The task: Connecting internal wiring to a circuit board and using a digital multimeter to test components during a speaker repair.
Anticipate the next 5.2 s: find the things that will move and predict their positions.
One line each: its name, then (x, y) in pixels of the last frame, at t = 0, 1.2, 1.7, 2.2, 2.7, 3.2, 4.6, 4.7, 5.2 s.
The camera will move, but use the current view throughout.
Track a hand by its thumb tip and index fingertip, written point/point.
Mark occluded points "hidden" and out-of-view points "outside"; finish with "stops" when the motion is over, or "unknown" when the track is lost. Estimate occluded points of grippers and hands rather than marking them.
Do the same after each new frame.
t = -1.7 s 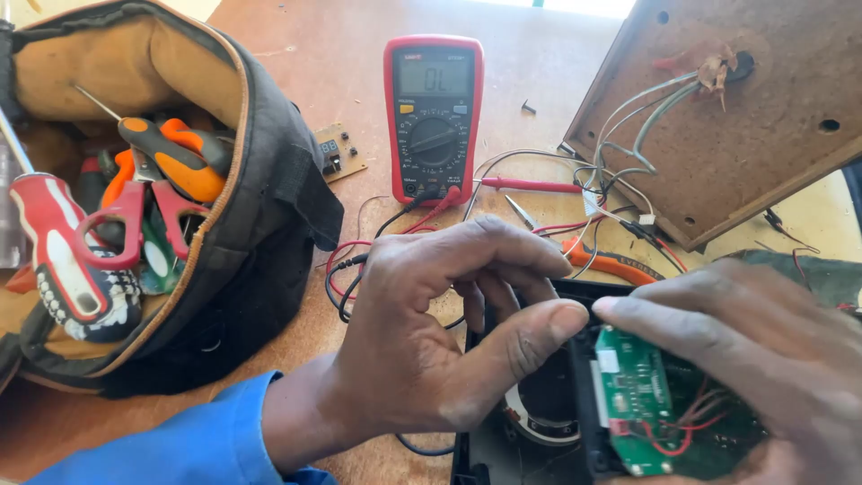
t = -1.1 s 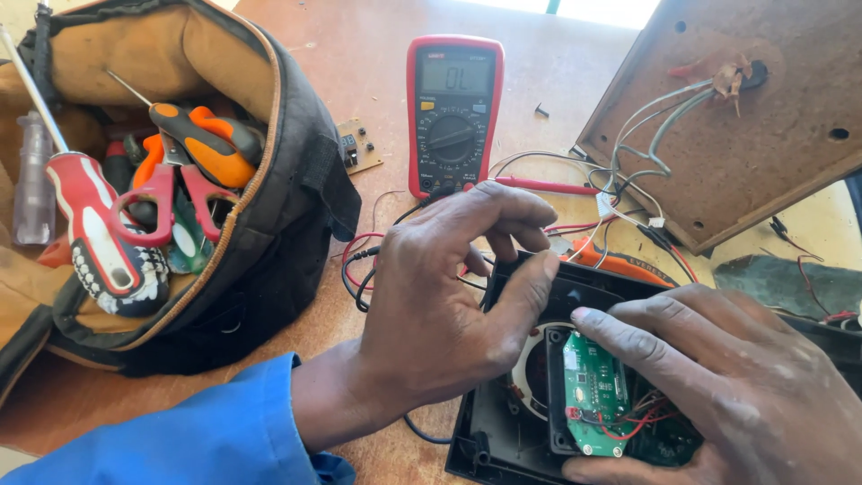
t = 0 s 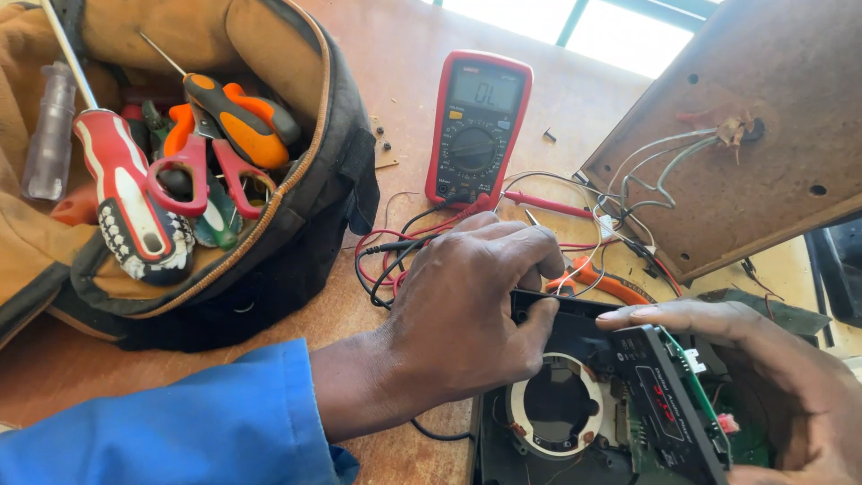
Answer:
small green circuit board module with black faceplate: (676, 401) (565, 409) stops
black plastic speaker panel: (633, 411) (654, 418) (654, 418) (657, 421) (658, 423) (657, 422) (645, 409) stops
speaker wire bundle with white connector: (606, 226) (606, 226) (606, 226) (606, 226) (606, 226) (606, 226) (606, 226) (611, 226) (680, 220)
left hand: (543, 306)/(548, 283) (535, 312)/(539, 291) (538, 309)/(542, 294) (537, 313)/(541, 299) (540, 314)/(544, 300) (540, 312)/(544, 301) (587, 304)/(579, 287) (601, 290)/(594, 272) (694, 265)/(677, 230)
right hand: (704, 472)/(630, 318) (557, 480)/(563, 341) outside/(555, 334) (569, 468)/(561, 350) (569, 475)/(559, 352) (568, 477)/(559, 351) (673, 242)/(662, 191) (650, 233)/(640, 185) (675, 215)/(669, 209)

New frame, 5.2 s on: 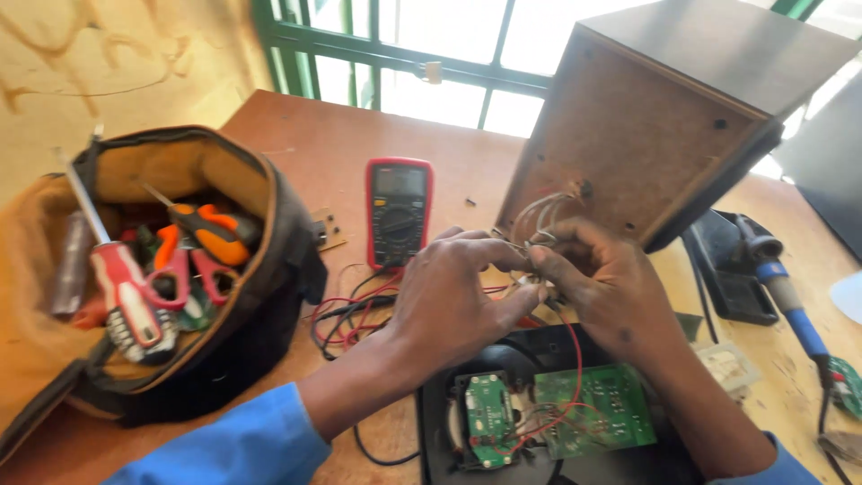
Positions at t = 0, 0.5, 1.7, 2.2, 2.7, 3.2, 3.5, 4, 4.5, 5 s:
speaker wire bundle with white connector: (529, 260) (543, 272) (546, 299) (542, 303) (542, 316) (538, 312) stops
left hand: (540, 291)/(533, 267) (544, 282)/(544, 282) (541, 294)/(536, 290) (534, 296)/(541, 290) (526, 309)/(533, 309) (523, 305)/(522, 307) (521, 306)/(527, 303) (532, 305)/(545, 279) (523, 305)/(529, 296) (519, 309)/(524, 302)
right hand: (533, 256)/(534, 251) (542, 253)/(553, 250) (574, 322)/(559, 291) (574, 317)/(559, 299) (561, 321)/(555, 316) (573, 323)/(577, 317) (577, 319)/(583, 318) (578, 328)/(569, 293) (572, 326)/(594, 320) (581, 326)/(603, 317)

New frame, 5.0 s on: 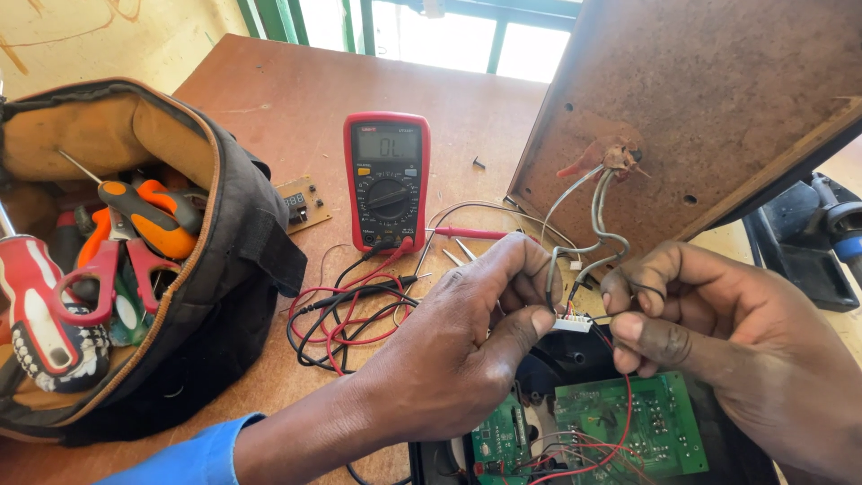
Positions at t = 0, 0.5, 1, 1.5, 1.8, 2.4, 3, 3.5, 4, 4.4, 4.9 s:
left hand: (543, 319)/(551, 312) (545, 319)/(551, 310) (544, 320)/(540, 310) (549, 324)/(555, 308) (544, 327)/(557, 316) (569, 329)/(559, 316) (560, 327)/(551, 322) (559, 330)/(553, 325) (561, 330)/(553, 328) (561, 328)/(554, 328) (569, 324)/(557, 331)
right hand: (621, 331)/(651, 320) (609, 332)/(664, 334) (615, 332)/(642, 325) (606, 339)/(623, 329) (607, 339)/(625, 323) (602, 345)/(625, 326) (591, 350)/(617, 337) stops

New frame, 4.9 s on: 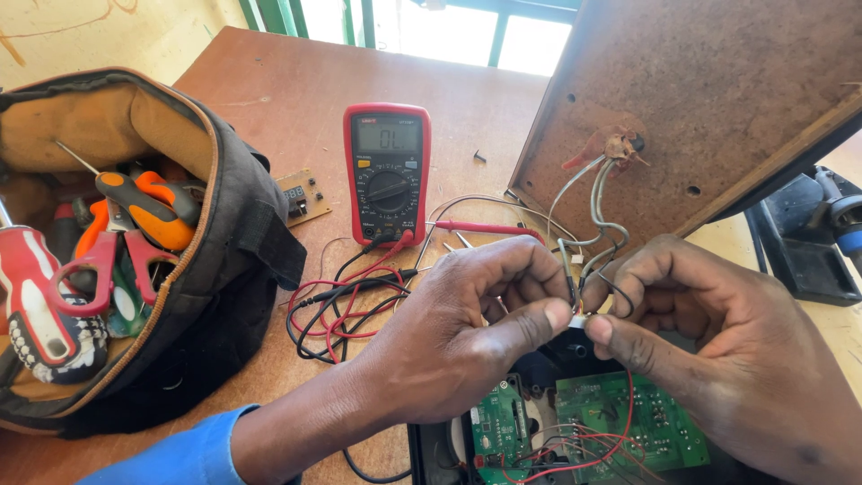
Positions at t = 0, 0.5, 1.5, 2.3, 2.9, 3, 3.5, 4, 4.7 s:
speaker wire bundle with white connector: (578, 319) (569, 323) (561, 328) (573, 317) (579, 314) (577, 315) (552, 303) (558, 295) (538, 275)
left hand: (572, 314)/(559, 321) (568, 299)/(556, 314) (556, 307)/(540, 328) (563, 304)/(567, 315) (576, 322)/(567, 313) (574, 319)/(574, 311) (533, 304)/(547, 301) (530, 337)/(538, 330) (508, 350)/(512, 334)
right hand: (592, 336)/(615, 324) (590, 338)/(617, 332) (582, 341)/(601, 339) (587, 334)/(605, 308) (600, 334)/(596, 269) (601, 333)/(594, 271) (612, 306)/(612, 269) (572, 318)/(583, 300) (564, 332)/(570, 318)

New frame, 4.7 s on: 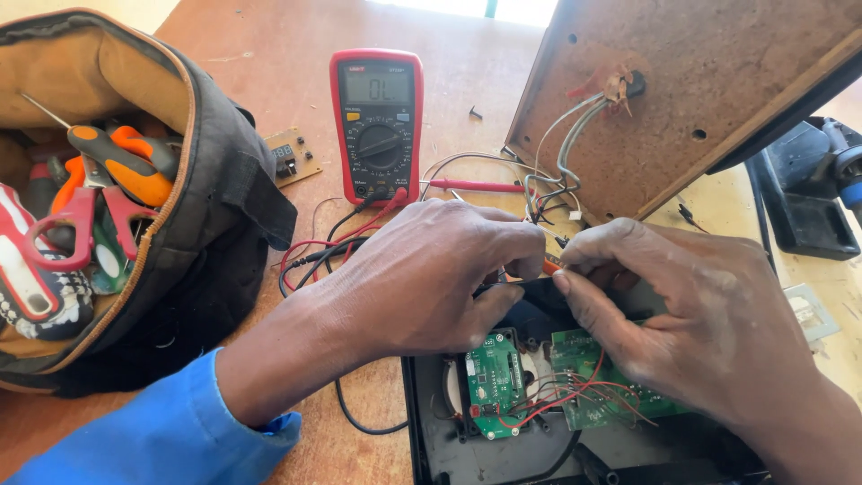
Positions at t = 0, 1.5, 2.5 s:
speaker wire bundle with white connector: (536, 222) (529, 203) (529, 203)
orange-handled long-nose pliers: (539, 263) (539, 263) (491, 231)
left hand: (506, 299)/(509, 282) (533, 236)/(523, 229) (465, 221)/(469, 223)
right hand: (562, 280)/(568, 266) (659, 193)/(656, 142) (597, 260)/(597, 240)

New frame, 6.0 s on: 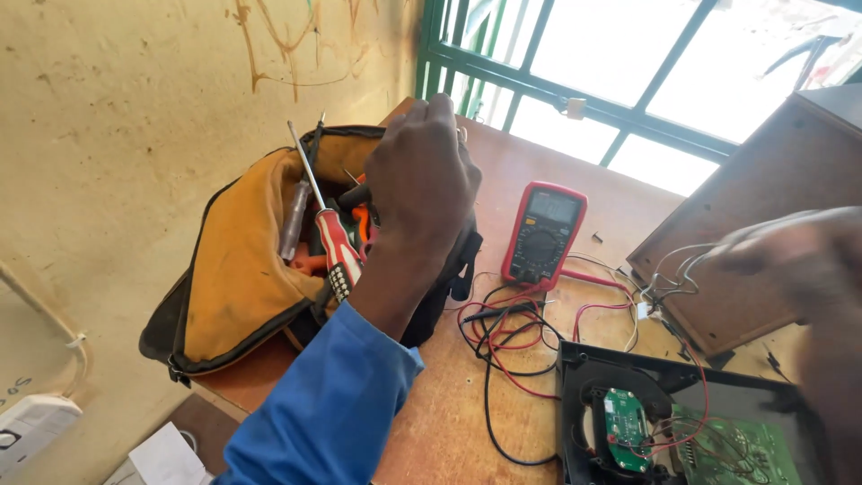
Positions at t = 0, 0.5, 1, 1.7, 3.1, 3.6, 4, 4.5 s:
orange-handled long-nose pliers: (361, 195) (373, 180) stops
red multimeter probe: (590, 279) (590, 279) (590, 279) (590, 279) (611, 268) (633, 224) (771, 334) outside
left hand: (448, 141)/(446, 131) (530, 161)/(509, 185) (467, 232)/(469, 214) (475, 245)/(468, 252) (596, 271)/(593, 272) (645, 226)/(637, 230) (806, 360)/(784, 321) (516, 274)/(532, 283)
right hand: (772, 231)/(739, 263) (675, 253)/(667, 277) (702, 282)/(679, 290) (733, 289)/(711, 300) (660, 327)/(655, 326) (689, 298)/(679, 270) (723, 307)/(695, 307) outside

